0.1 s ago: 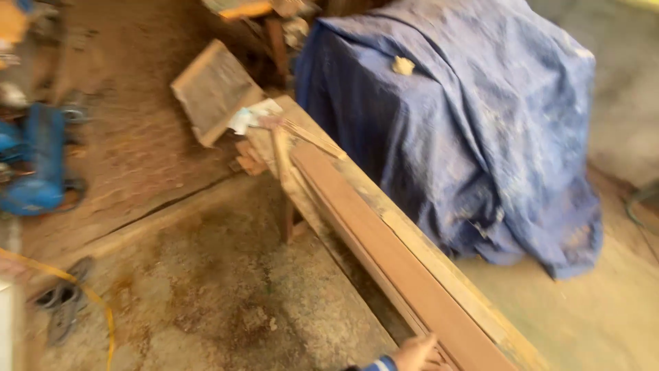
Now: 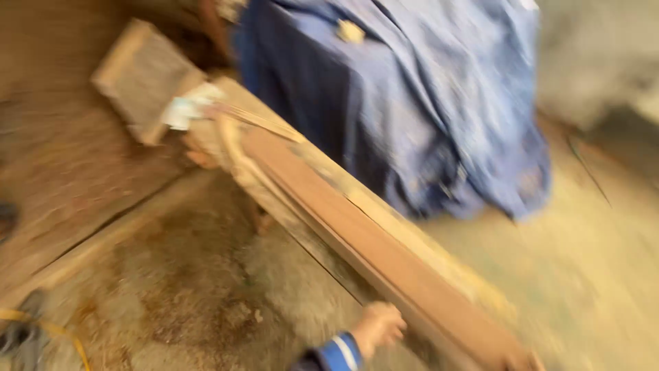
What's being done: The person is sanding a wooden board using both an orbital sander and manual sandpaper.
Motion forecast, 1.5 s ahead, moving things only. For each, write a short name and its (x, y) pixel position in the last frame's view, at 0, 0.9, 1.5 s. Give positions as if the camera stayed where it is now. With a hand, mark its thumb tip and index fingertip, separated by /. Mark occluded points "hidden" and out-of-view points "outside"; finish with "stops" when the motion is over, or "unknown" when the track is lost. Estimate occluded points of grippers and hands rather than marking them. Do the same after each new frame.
grey-white folded sandpaper: hidden (494, 370) outside
left hand: (397, 311)/(397, 314) (381, 291)/(387, 260) (381, 285)/(383, 257)
right hand: (503, 355)/(501, 345) outside outside

